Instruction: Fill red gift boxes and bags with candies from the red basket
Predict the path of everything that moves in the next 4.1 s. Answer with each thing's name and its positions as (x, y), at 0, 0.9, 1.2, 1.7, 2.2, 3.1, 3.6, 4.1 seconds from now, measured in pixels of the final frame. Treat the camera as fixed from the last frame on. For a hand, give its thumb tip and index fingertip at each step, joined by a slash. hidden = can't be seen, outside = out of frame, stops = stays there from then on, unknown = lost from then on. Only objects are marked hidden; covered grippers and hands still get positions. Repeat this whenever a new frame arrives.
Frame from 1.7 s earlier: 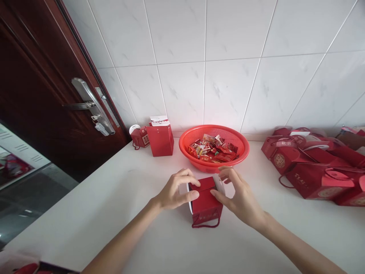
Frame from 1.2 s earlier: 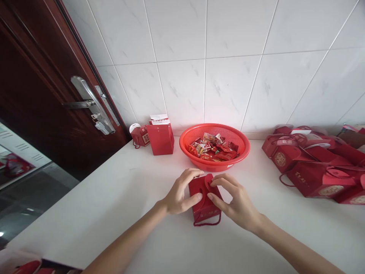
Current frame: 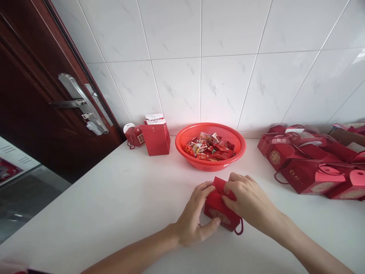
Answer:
red gift box with round gold emblem: (222, 208) (224, 209) (225, 209) (234, 208) (345, 217) (357, 223) outside outside
left hand: (218, 221)/(218, 189) (220, 226)/(217, 189) (219, 225)/(218, 188) (214, 224)/(209, 183) (214, 222)/(216, 191) (213, 222)/(219, 198) (214, 222)/(220, 200) (215, 226)/(221, 203)
right hand: (230, 193)/(236, 203) (230, 201)/(231, 204) (228, 201)/(235, 206) (243, 199)/(243, 201) (347, 203)/(363, 211) outside/(344, 207) outside outside

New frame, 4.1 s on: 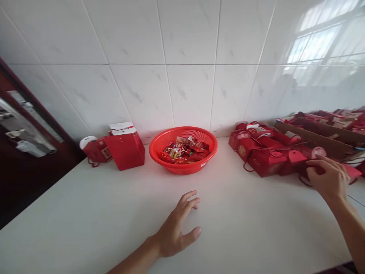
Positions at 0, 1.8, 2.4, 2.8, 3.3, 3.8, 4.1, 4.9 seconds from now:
red gift box with white label: (96, 151) hidden (128, 196) (187, 197) (201, 195) (191, 196) (186, 197) (185, 194)

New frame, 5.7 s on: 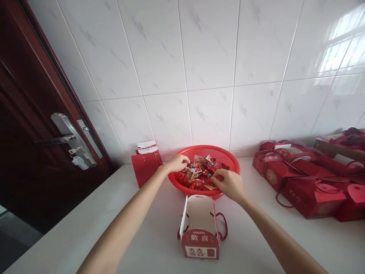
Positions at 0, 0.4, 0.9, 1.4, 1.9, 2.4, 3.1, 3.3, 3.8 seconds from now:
handful of red wrapped candies: hidden hidden hidden (219, 161) (226, 160) (228, 160) (224, 160) (217, 161) (216, 160)
left hand: (187, 165)/(191, 165) (193, 172)/(192, 171) (197, 162)/(198, 161) (217, 158)/(218, 157) (205, 173)/(209, 170) (204, 174)/(205, 170) (219, 158)/(214, 160) (212, 151)/(213, 157) (207, 146)/(213, 155)
right hand: (214, 177)/(215, 182) (213, 177)/(214, 183) (213, 176)/(214, 181) (219, 160)/(220, 167) (225, 158)/(228, 160) (225, 157)/(230, 159) (222, 159)/(226, 160) (216, 157)/(220, 159) (213, 155)/(215, 158)

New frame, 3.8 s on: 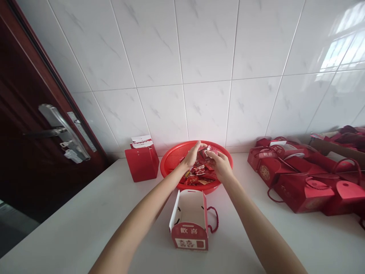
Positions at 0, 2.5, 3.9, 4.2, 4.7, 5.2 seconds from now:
handful of red wrapped candies: (209, 156) (220, 154) (231, 143) (232, 143) (230, 144) (209, 157)
left hand: (201, 141)/(207, 150) (203, 150)/(202, 148) unknown
right hand: (206, 151)/(208, 153) (218, 148)/(221, 149) (234, 136)/(237, 140) (233, 136)/(235, 140) (232, 137)/(234, 141) (211, 146)/(210, 149)

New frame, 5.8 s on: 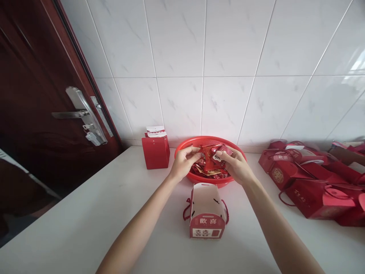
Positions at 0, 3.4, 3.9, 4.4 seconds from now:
red gift box with white label: (207, 213) (207, 213) (202, 206) (205, 210)
handful of red wrapped candies: (218, 155) (217, 176) (215, 178) (213, 196)
right hand: (216, 151)/(214, 151) (214, 176)/(229, 183) (214, 186)/(222, 187) (216, 202)/(227, 207)

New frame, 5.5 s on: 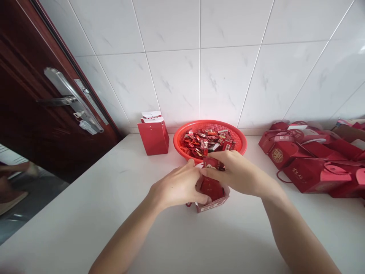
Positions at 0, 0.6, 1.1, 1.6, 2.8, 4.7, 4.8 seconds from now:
handful of red wrapped candies: (212, 183) (209, 181) (209, 181) (210, 190) (207, 192) (211, 182) (211, 182)
left hand: (204, 199)/(206, 191) (197, 202)/(202, 185) (196, 202)/(201, 181) (198, 202)/(207, 180) (203, 206)/(211, 180) (211, 187)/(214, 172) (213, 185)/(215, 173)
right hand: (203, 168)/(218, 173) (203, 168)/(209, 176) (214, 176)/(213, 175) (218, 173)/(219, 185) (214, 186)/(210, 193) (222, 181)/(211, 169) (219, 184)/(211, 166)

